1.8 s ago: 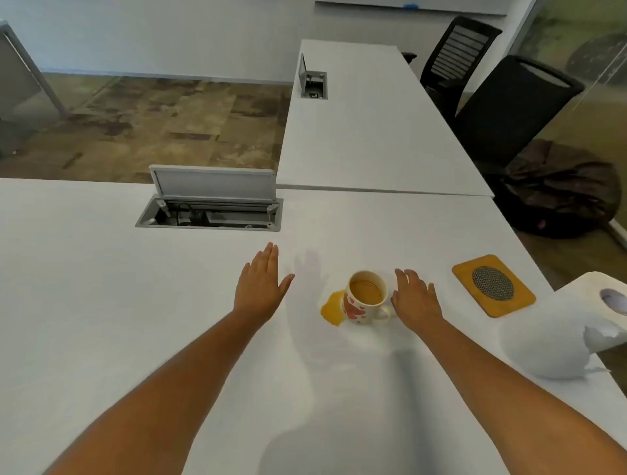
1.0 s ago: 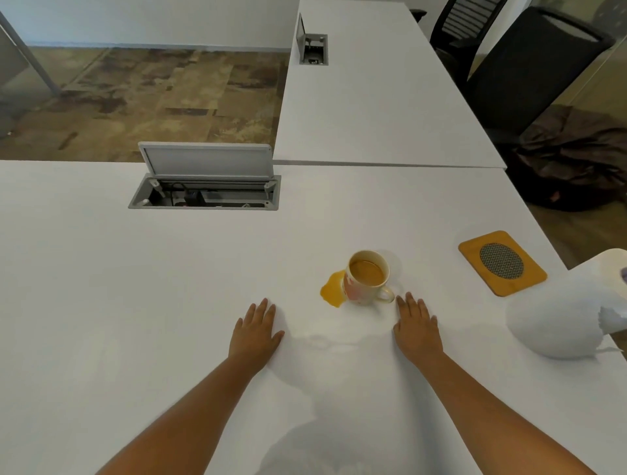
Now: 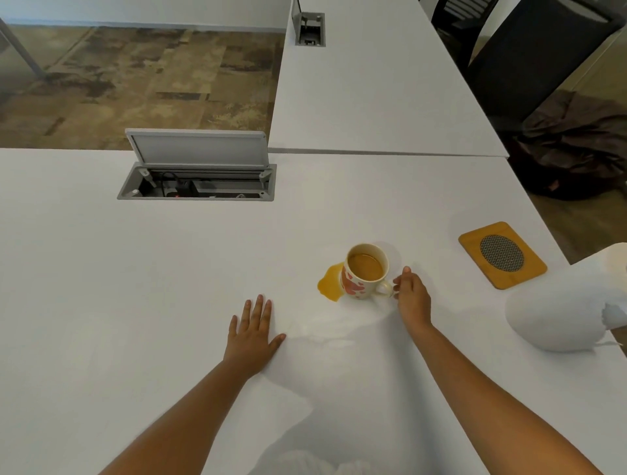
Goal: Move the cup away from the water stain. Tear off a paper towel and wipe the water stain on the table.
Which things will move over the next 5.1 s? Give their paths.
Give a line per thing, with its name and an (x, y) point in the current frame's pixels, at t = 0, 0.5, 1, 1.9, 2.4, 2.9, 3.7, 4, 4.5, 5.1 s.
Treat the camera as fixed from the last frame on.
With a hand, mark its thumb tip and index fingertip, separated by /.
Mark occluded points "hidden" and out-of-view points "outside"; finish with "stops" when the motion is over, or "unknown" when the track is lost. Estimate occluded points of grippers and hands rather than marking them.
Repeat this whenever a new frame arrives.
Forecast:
cream mug with red pattern: (364, 270) (365, 271) (365, 271) (300, 241) (261, 253) (260, 256) (270, 254) stops
white paper towel roll: (568, 301) (568, 301) (568, 301) (568, 301) (568, 301) (568, 301) (568, 301) (568, 301) (591, 298) (502, 278)
left hand: (283, 332)/(264, 296) (281, 332)/(261, 297) (281, 332)/(264, 298) (277, 329)/(262, 297) (278, 329)/(265, 297) (280, 330)/(267, 297) (296, 326)/(288, 300) (356, 326)/(356, 303) (431, 324)/(431, 302) (465, 270)/(505, 219)
right hand: (409, 269)/(393, 282) (397, 267)/(378, 281) (398, 272)/(379, 285) (329, 239)/(322, 259) (291, 247)/(284, 266) (293, 251)/(282, 267) (380, 284)/(385, 288) (499, 266)/(517, 257) (598, 291)/outside (531, 277)/(522, 262)

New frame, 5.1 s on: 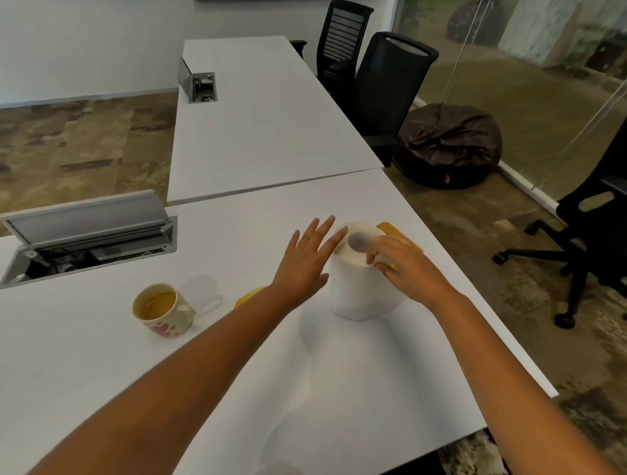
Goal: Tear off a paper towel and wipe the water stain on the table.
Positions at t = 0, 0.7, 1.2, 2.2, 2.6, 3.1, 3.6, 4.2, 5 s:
white paper towel roll: (361, 271) (362, 266) (341, 254) (332, 243) stops
white paper towel sheet: hidden hidden (384, 285) (392, 276) (417, 268) (402, 267) (402, 268) (404, 270) (360, 283)
left hand: (330, 273)/(341, 224) (348, 262)/(347, 229) (323, 258)/(338, 226) (331, 237)/(333, 212) (341, 235)/(337, 211) (343, 228)/(334, 219) (337, 228)/(333, 229) (339, 224)/(337, 220) (330, 235)/(338, 212)
right hand: (374, 265)/(365, 254) (378, 268)/(385, 260) (421, 268)/(429, 273) (416, 247)/(424, 238) (345, 241)/(355, 221) (342, 230)/(349, 234) (348, 229)/(351, 234) (352, 242)/(354, 241) (367, 251)/(375, 253)

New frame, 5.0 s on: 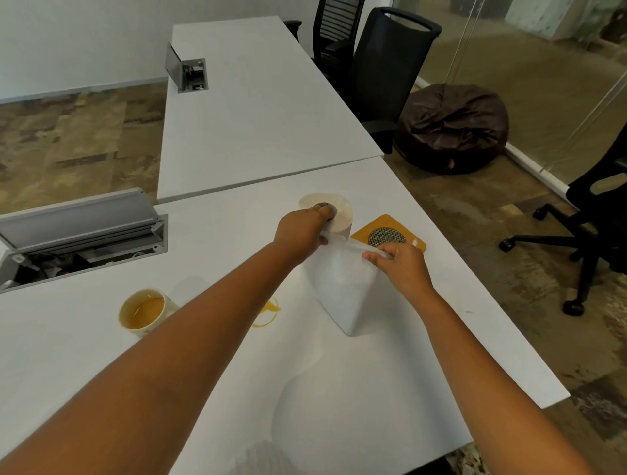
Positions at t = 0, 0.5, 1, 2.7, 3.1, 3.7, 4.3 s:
white paper towel roll: (326, 243) (325, 245) (323, 245) (343, 254) (396, 254) (413, 260) (428, 264)
white paper towel sheet: (358, 284) (366, 308) (380, 333) (426, 288) (512, 259) (540, 199) (377, 179)
left hand: (324, 234)/(332, 209) (323, 235)/(330, 212) (323, 235)/(327, 209) (340, 239)/(341, 222) (391, 239)/(395, 220) (422, 259)/(430, 226) (303, 324)/(300, 316)
right hand: (364, 251)/(373, 252) (372, 269)/(376, 265) (403, 296)/(417, 293) (459, 308)/(465, 306) (538, 286)/(553, 284) (547, 230)/(575, 230) (375, 206)/(395, 195)

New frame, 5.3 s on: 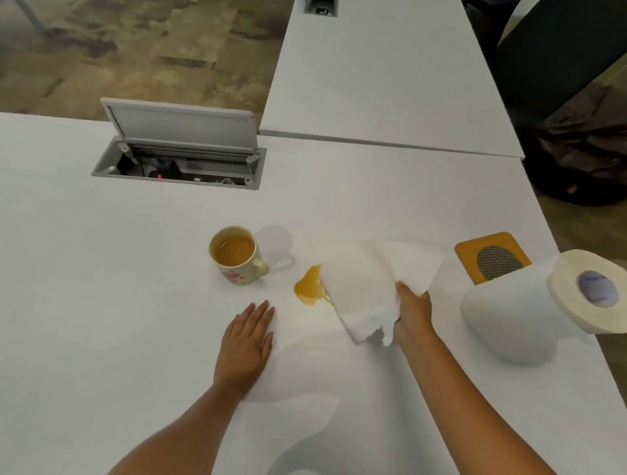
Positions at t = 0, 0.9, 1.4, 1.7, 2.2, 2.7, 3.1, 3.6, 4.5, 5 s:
white paper towel sheet: (374, 284) (351, 268) (344, 287) (346, 289) (344, 281) (343, 285) (342, 285) (341, 289) (323, 287) (318, 284)
right hand: (397, 284)/(401, 278) (368, 274)/(364, 271) (368, 289)/(382, 285) (376, 296)/(396, 292) (312, 294)/(313, 268) (307, 295)/(317, 265) (317, 291)/(344, 262) (336, 282)/(360, 258) (335, 269)/(335, 258) (303, 308)/(277, 285)

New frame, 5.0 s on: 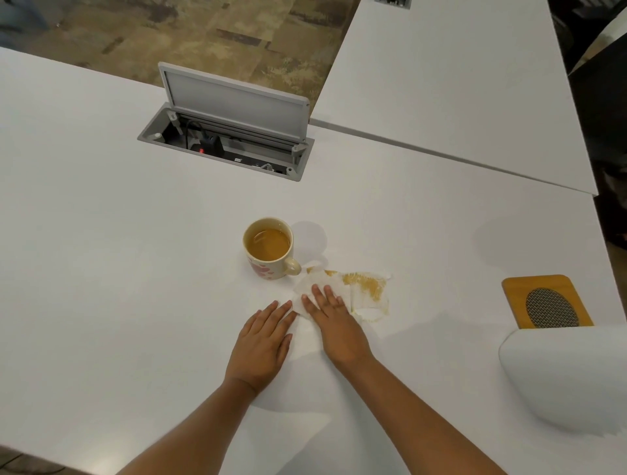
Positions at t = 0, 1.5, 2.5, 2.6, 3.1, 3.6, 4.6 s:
white paper towel sheet: (348, 294) (371, 297) (329, 299) (330, 299) (418, 293) (327, 311) (395, 282)
left hand: (289, 328)/(290, 317) (285, 328)/(290, 314) (282, 336)/(290, 314) (281, 335)/(290, 314) (280, 336)/(291, 312) (279, 333)/(281, 306) (274, 331)/(274, 307)
right hand: (328, 316)/(305, 287) (363, 337)/(357, 311) (327, 330)/(324, 298) (328, 330)/(323, 298) (409, 293)/(425, 274) (313, 332)/(309, 304) (392, 261)/(398, 245)

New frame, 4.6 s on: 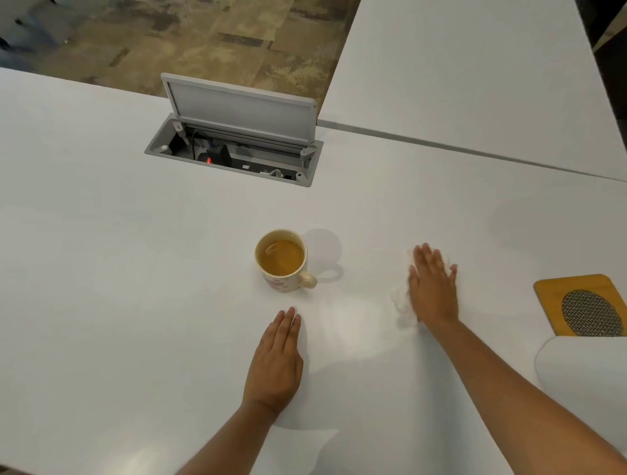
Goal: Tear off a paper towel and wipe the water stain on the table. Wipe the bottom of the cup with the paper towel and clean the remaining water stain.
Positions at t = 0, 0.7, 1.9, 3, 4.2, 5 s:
white paper towel sheet: (416, 289) (330, 336) (436, 327) (345, 274) (355, 362) (408, 364)
left hand: (291, 347)/(291, 321) (295, 346)/(291, 314) (291, 348)/(292, 323) (289, 351)/(294, 322) (298, 351)/(307, 322) (303, 279)/(271, 209)
right hand: (412, 268)/(417, 249) (305, 351)/(309, 318) (417, 357)/(453, 302) (323, 292)/(328, 266) (348, 363)/(340, 345) (417, 360)/(407, 339)

